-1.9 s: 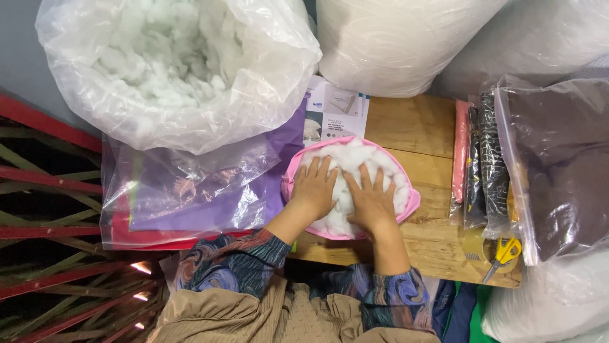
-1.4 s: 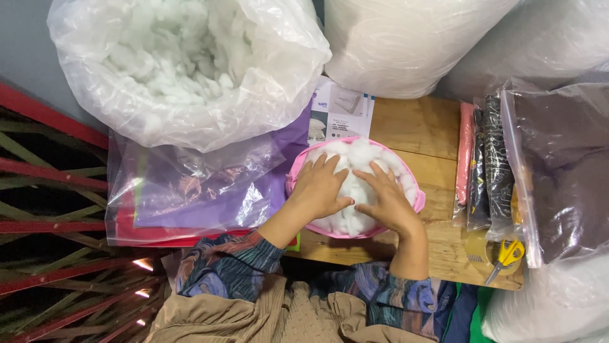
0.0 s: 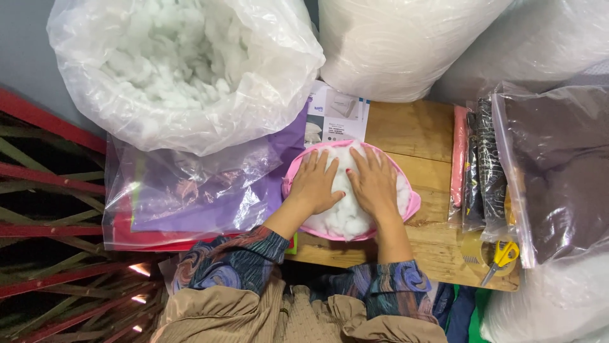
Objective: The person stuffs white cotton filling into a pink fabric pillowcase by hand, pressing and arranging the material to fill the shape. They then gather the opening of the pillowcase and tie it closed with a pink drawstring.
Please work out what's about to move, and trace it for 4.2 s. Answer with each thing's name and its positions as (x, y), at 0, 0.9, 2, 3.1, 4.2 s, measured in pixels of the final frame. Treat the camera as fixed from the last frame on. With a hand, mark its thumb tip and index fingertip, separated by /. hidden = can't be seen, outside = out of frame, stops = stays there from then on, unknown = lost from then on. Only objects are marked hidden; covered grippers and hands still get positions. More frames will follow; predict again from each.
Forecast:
left hand: (343, 195)/(335, 161) (342, 227)/(343, 172) (342, 209)/(333, 166) (137, 67)/(142, 66) (217, 121)/(219, 100)
right hand: (349, 171)/(352, 151) (352, 232)/(351, 172) (344, 182)/(346, 160) (179, 88)/(165, 69) (239, 140)/(238, 122)

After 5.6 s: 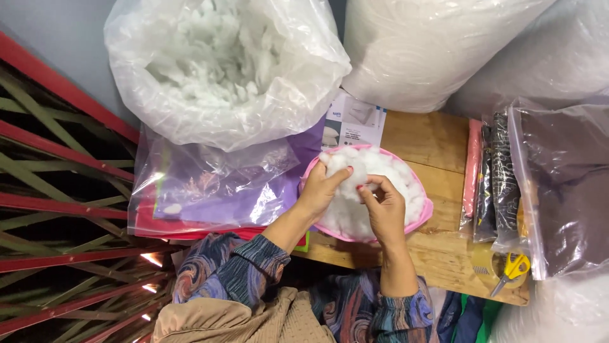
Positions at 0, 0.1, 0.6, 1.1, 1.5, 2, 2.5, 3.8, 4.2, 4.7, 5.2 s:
handful of white cotton filling: (344, 173) (347, 174) (345, 173) (348, 172) (353, 186) (355, 183) (359, 176) (390, 182) (426, 189) (385, 183) hidden
left hand: (352, 171)/(346, 159) (352, 172)/(347, 161) (350, 172)/(342, 162) (358, 176)/(352, 167) (351, 181)/(350, 170) (357, 187)/(357, 171) (356, 182)/(357, 168) (361, 189)/(363, 173) (404, 188)/(398, 183) (384, 201)/(382, 193) (347, 212)/(345, 190)
right hand: (360, 189)/(363, 179) (367, 187)/(369, 179) (405, 178)/(411, 171) (397, 188)/(398, 175) (371, 198)/(368, 186) (361, 194)/(369, 172) (384, 186)/(391, 174) (420, 186)/(432, 176) (434, 190)/(440, 179) (390, 192)/(391, 180) (375, 190)/(379, 178)

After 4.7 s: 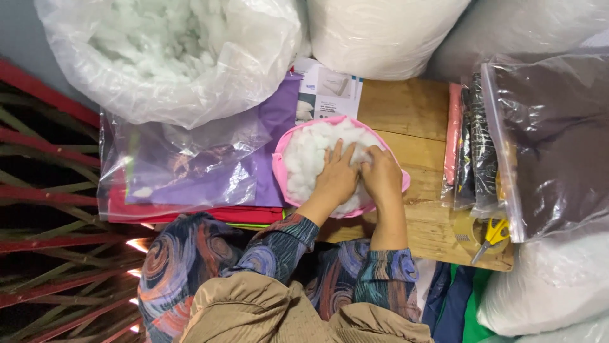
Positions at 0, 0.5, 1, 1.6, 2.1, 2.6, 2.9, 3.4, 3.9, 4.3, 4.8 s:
left hand: (359, 174)/(358, 167) (321, 187)/(319, 165) (332, 162)/(333, 148) (324, 156)/(326, 151) (325, 155)/(322, 144) (318, 162)/(325, 145) (328, 164)/(331, 149) (301, 134)/(302, 128) (325, 162)/(341, 147) (318, 187)/(318, 163) (328, 164)/(326, 144)
right hand: (365, 165)/(366, 153) (348, 163)/(352, 150) (352, 158)/(357, 149) (358, 152)/(369, 140) (334, 157)/(340, 143) (328, 168)/(335, 135) (330, 161)/(332, 151) (379, 155)/(388, 147) (364, 154)/(370, 136) (334, 175)/(343, 157) (351, 165)/(359, 147)

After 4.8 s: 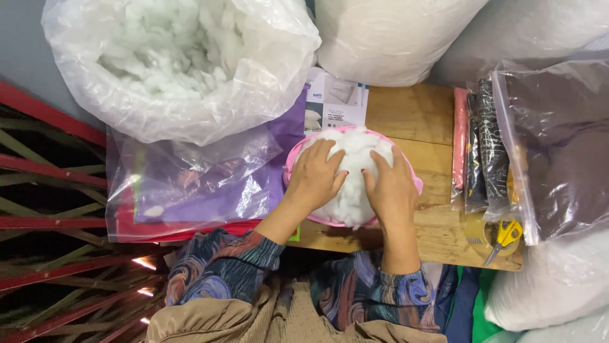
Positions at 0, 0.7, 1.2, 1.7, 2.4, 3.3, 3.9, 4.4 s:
left hand: (344, 173)/(341, 153) (342, 200)/(345, 160) (335, 208)/(337, 166) (349, 185)/(345, 155) (338, 179)/(342, 159) (174, 204)/(173, 200) (239, 194)/(241, 191) (334, 177)/(338, 170)
right hand: (367, 173)/(373, 154) (352, 171)/(353, 148) (356, 206)/(347, 164) (367, 188)/(354, 163) (345, 177)/(343, 145) (178, 207)/(174, 202) (252, 192)/(252, 190) (355, 178)/(355, 169)

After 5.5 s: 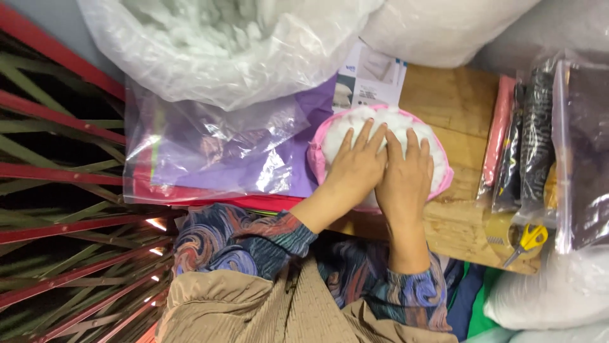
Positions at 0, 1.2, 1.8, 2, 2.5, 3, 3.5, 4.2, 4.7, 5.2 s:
clump of white cotton filling: hidden hidden (233, 29) (294, 90) (379, 148) (390, 140) (397, 140) hidden hidden hidden
left hand: (380, 158)/(387, 141) (218, 53)/(225, 45) (234, 50)/(227, 6) (286, 104)/(292, 61) (378, 162)/(385, 132) (371, 145)/(375, 126) (359, 138)/(363, 119) (375, 168)/(387, 161) (363, 163)/(369, 159) (353, 165)/(355, 163)
right hand: (386, 162)/(390, 133) (262, 41)/(253, 46) (245, 11)/(243, 12) (309, 81)/(311, 69) (394, 151)/(397, 145) (416, 142)/(416, 141) (455, 143)/(453, 137) (458, 171)/(462, 159) (425, 167)/(437, 150) (364, 170)/(374, 144)

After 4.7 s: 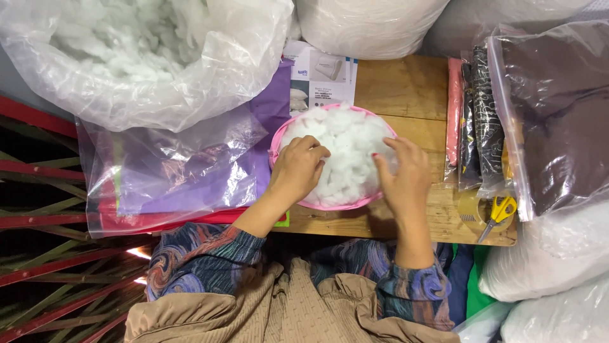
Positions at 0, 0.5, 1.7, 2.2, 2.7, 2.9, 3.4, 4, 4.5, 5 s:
left hand: (320, 163)/(325, 158) (315, 166)/(316, 165) (319, 153)/(316, 138) (277, 153)/(279, 147) (280, 148)/(279, 148) (292, 142)/(280, 129) (281, 148)/(283, 147) (284, 155)/(279, 153) (342, 186)/(344, 147) (356, 180)/(346, 153)
right hand: (376, 158)/(385, 141) (326, 170)/(332, 143) (339, 145)/(338, 125) (305, 168)/(300, 143) (313, 164)/(308, 142) (338, 161)/(341, 137) (328, 205)/(321, 177) (331, 192)/(323, 171) (346, 158)/(348, 137) (353, 177)/(355, 148)

